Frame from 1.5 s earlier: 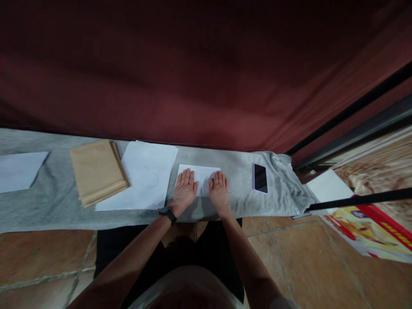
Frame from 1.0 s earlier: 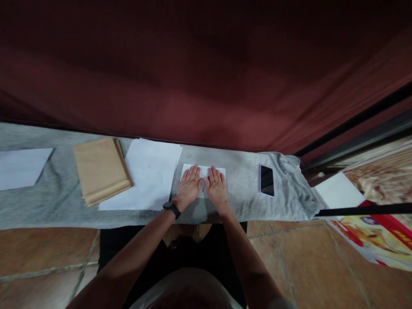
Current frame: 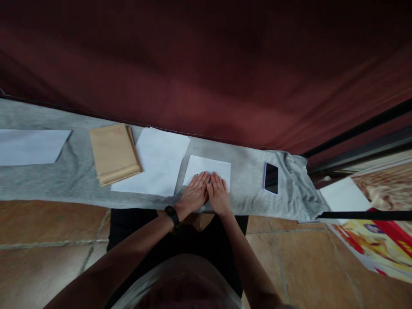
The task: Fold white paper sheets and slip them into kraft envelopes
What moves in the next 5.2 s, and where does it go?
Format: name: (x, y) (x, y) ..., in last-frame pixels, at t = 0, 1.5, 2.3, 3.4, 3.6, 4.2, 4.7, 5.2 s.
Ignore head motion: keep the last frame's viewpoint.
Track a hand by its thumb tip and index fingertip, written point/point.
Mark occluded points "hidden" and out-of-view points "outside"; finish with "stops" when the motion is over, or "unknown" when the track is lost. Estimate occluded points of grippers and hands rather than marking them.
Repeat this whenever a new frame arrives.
left hand: (207, 191)/(210, 178) (203, 189)/(205, 175) (206, 174)/(209, 163) (204, 169)/(200, 158) (204, 170)/(200, 157) (203, 170)/(203, 159) (204, 171)/(200, 159) (209, 183)/(209, 170)
right hand: (210, 185)/(213, 174) (210, 191)/(215, 179) (208, 171)/(210, 163) (220, 172)/(228, 165) (223, 173)/(232, 166) (207, 175)/(212, 166) (216, 176)/(223, 167) (216, 177)/(222, 167)

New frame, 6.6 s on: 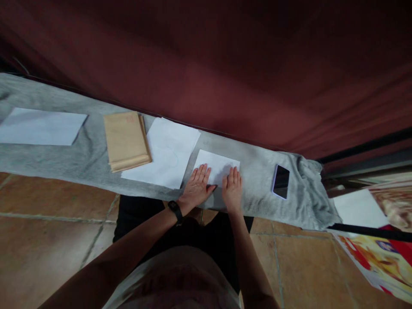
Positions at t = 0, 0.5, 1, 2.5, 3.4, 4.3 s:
left hand: (213, 186)/(209, 169) (208, 184)/(205, 168) (221, 178)/(219, 164) (213, 169)/(215, 158) (211, 167)/(208, 154) (208, 176)/(205, 162)
right hand: (225, 180)/(230, 169) (222, 185)/(229, 174) (223, 185)/(230, 174) (218, 170)/(220, 161) (227, 172)/(234, 163) (232, 175)/(239, 166)

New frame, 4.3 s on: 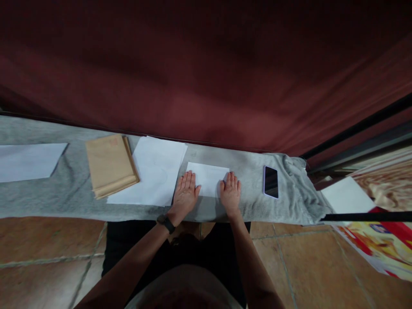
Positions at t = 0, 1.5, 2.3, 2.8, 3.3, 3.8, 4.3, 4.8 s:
left hand: (199, 188)/(195, 175) (203, 204)/(205, 189) (200, 201)/(195, 186) (208, 187)/(206, 174) (202, 183)/(200, 170) (206, 181)/(205, 171) (206, 177)/(203, 166) (203, 177)/(201, 165)
right hand: (223, 183)/(228, 173) (214, 200)/(216, 188) (213, 202)/(218, 189) (213, 202)/(218, 189) (211, 186)/(212, 177) (209, 182)/(210, 171) (209, 180)/(211, 171) (209, 179)/(214, 170)

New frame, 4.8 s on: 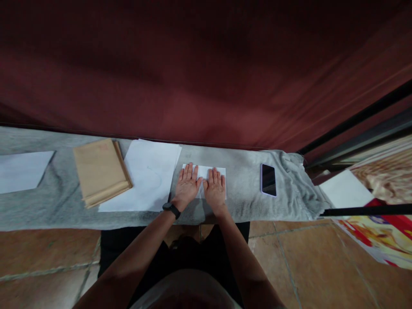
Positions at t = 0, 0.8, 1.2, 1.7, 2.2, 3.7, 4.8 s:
left hand: (199, 179)/(196, 167) (195, 186)/(189, 173) (197, 197)/(197, 183) (200, 203)/(196, 187) (196, 203)/(193, 188) (200, 184)/(203, 172) (197, 185)/(190, 172)
right hand: (205, 181)/(210, 171) (218, 187)/(224, 176) (213, 196)/(216, 183) (207, 202)/(212, 189) (213, 203)/(220, 190) (205, 182)/(206, 173) (214, 181)/(221, 171)

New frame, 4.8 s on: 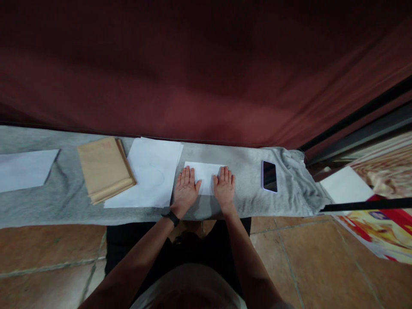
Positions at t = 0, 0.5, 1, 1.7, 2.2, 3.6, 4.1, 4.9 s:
left hand: (199, 182)/(192, 169) (196, 189)/(191, 175) (199, 197)/(199, 182) (198, 201)/(193, 186) (203, 205)/(206, 191) (204, 204)/(204, 191) (207, 186)/(207, 173) (204, 175)/(206, 164)
right hand: (216, 178)/(223, 168) (224, 182)/(228, 172) (217, 192)/(219, 179) (220, 196)/(225, 185) (209, 205)/(210, 192) (208, 199)/(212, 186) (209, 198)/(211, 186) (207, 175)/(208, 167)

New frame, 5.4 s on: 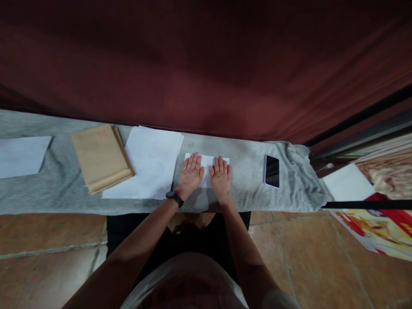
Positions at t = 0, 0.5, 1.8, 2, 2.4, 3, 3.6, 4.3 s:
folded white paper sheet: (206, 171) (206, 171) (206, 171) (206, 171) (206, 171) (206, 171) (205, 171) (215, 172)
left hand: (202, 169)/(199, 157) (198, 178)/(194, 164) (201, 193)/(200, 178) (200, 189)/(197, 175) (202, 183)/(201, 170) (203, 172)/(203, 160) (198, 193)/(198, 179) (194, 197)/(195, 181)
right hand: (211, 169)/(216, 159) (219, 174)/(223, 164) (212, 192)/(216, 180) (216, 189)/(221, 178) (211, 183)/(215, 172) (209, 169)/(212, 160) (226, 173)/(228, 167) (224, 187)/(223, 186)

